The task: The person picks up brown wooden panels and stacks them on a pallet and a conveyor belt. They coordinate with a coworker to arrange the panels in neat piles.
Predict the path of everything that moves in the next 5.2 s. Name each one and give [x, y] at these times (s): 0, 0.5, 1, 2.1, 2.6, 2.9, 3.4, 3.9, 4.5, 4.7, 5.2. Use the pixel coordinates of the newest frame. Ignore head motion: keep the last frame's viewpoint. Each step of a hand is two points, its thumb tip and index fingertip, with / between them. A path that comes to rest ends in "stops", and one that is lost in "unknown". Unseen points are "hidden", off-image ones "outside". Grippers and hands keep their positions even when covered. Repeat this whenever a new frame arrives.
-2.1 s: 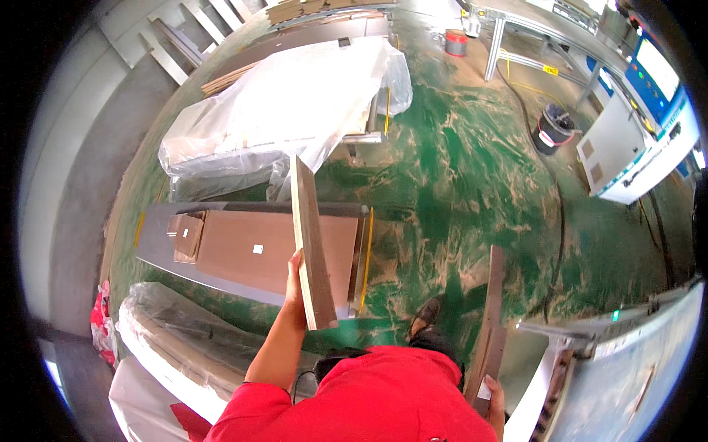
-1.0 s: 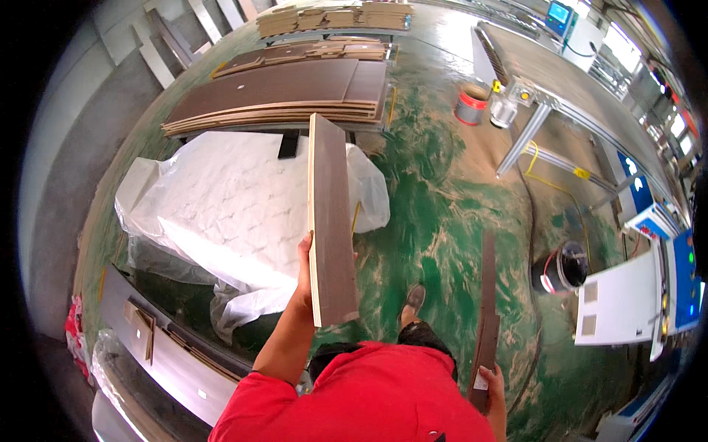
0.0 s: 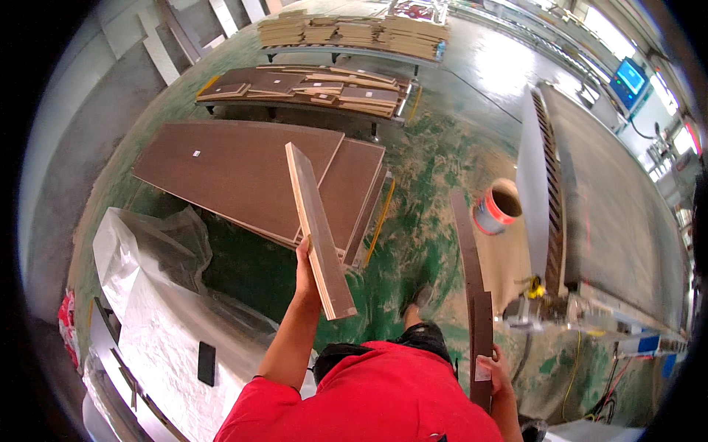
wide brown wooden panel: [319, 232] [356, 135] [375, 88] [366, 94] stops
bundle of narrow brown wooden strips: [475, 309] [481, 176] [474, 102] [432, 53] [418, 46] [402, 42] [396, 46] [391, 50] [380, 61] [377, 65] [371, 68]
left hand: [301, 238]/[327, 240] [350, 129]/[361, 139] [372, 79]/[375, 92] [379, 93]/[371, 99] [387, 81]/[390, 89] [403, 50]/[410, 55] [400, 42]/[401, 51] [397, 47]/[396, 55] [383, 60]/[382, 67] [378, 65]/[379, 70] [402, 79]/[409, 84]
right hand: [479, 359]/[488, 343] [497, 202]/[498, 198] [491, 117]/[493, 119] [447, 46]/[449, 53] [431, 42]/[431, 47] [417, 40]/[414, 44] [405, 45]/[402, 50] [401, 48]/[397, 52] [386, 59]/[383, 63] [381, 62]/[378, 67] [370, 65]/[368, 69]

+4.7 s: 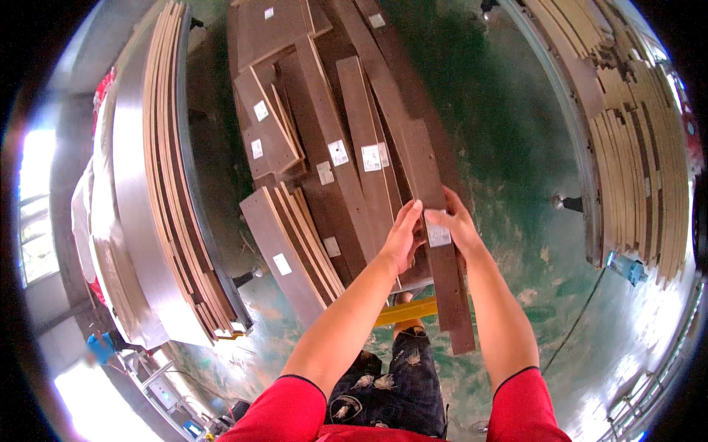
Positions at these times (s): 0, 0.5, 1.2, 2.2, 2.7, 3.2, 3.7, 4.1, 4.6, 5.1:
bundle of narrow brown wooden strips: [427, 193] [426, 166] [427, 159] [419, 153] [426, 153] [432, 163] [427, 158] [437, 189] [384, 260] [376, 266]
left hand: [416, 204]/[422, 204] [421, 285]/[439, 290] [418, 292]/[432, 300] [399, 311]/[415, 316] [379, 311]/[394, 315] [381, 308]/[396, 313] [382, 310]/[397, 316] [384, 272]/[395, 272] [383, 261]/[388, 256] [372, 263]/[381, 259]
right hand: [429, 213]/[437, 188] [421, 162]/[426, 150] [425, 177]/[450, 159] [416, 175]/[438, 148] [424, 179]/[444, 155] [430, 190]/[452, 166] [428, 181]/[446, 160] [432, 231]/[458, 206] [384, 311]/[412, 280] [372, 311]/[399, 282]

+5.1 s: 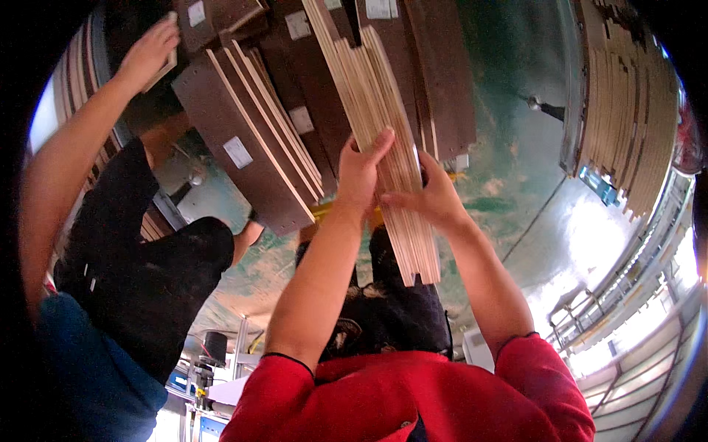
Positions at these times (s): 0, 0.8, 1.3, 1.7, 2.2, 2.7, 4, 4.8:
bundle of narrow brown wooden strips: [382, 138] [384, 161] [417, 162] [500, 173] [554, 255] [608, 239] hidden hidden
left hand: [387, 131]/[384, 129] [392, 180]/[393, 171] [407, 224]/[400, 195] [364, 257]/[368, 249] [394, 308]/[384, 287] [448, 284]/[422, 263] outside unknown
right hand: [384, 198]/[406, 159] [388, 236]/[409, 201] [405, 236]/[431, 207] [474, 230]/[502, 212] [528, 291]/[550, 277] [584, 267]/[598, 259] unknown

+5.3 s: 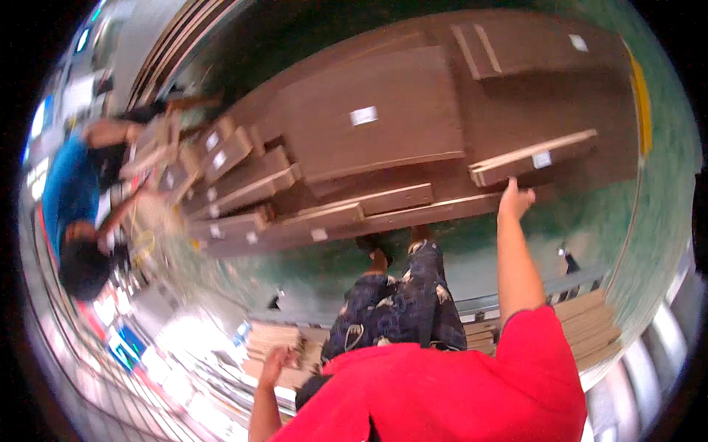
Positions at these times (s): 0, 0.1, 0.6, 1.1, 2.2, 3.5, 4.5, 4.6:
left hand: [284, 350]/[290, 353] [293, 337]/[297, 337] [281, 331]/[284, 326] [239, 334]/[252, 315] [215, 364]/[209, 348] [147, 318]/[146, 313] [108, 247]/[112, 245] [103, 234]/[106, 231]
right hand: [511, 179]/[530, 190] [476, 222]/[488, 215] [410, 278]/[420, 246] [194, 379]/[191, 361] [206, 388]/[199, 382] [193, 253]/[196, 252] [116, 195]/[120, 189] [105, 193]/[109, 187]

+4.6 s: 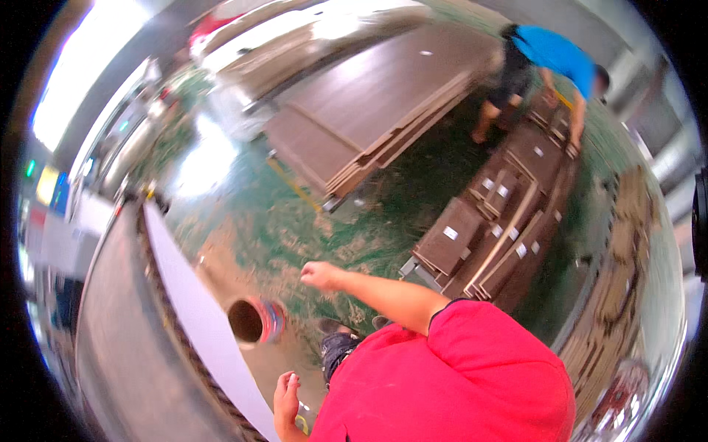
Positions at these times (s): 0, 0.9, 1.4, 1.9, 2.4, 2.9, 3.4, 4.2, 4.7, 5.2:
left hand: [292, 379]/[293, 376] [229, 191]/[234, 195] [250, 154]/[255, 156] [257, 157]/[262, 159] [278, 178]/[281, 179] [291, 204]/[294, 205] [293, 202]/[295, 201] [289, 212]/[291, 210] [286, 220]/[289, 217] [284, 217]/[286, 217]
right hand: [304, 284]/[306, 279] [344, 255]/[347, 256] [328, 288]/[328, 291] [306, 296]/[307, 300] [347, 288]/[346, 289] [369, 314]/[366, 316] [368, 306]/[368, 307] [368, 309]/[367, 311] [374, 307]/[372, 309] [368, 301]/[366, 303]

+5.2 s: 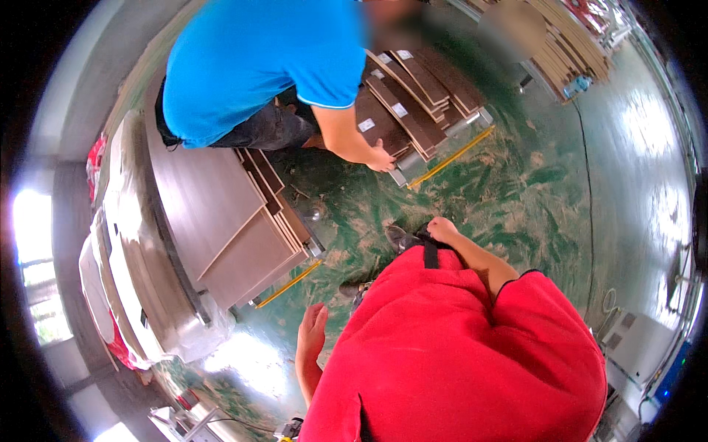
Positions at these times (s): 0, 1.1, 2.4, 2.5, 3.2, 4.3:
left hand: [324, 310]/[324, 306] [318, 305]/[316, 300] [274, 268]/[274, 263] [272, 267]/[273, 261] [265, 224]/[267, 224] [226, 169]/[232, 173]
right hand: [428, 228]/[429, 231] [429, 228]/[429, 232] [422, 222]/[425, 224] [422, 222]/[424, 223] [424, 205]/[428, 207] [376, 125]/[378, 130]

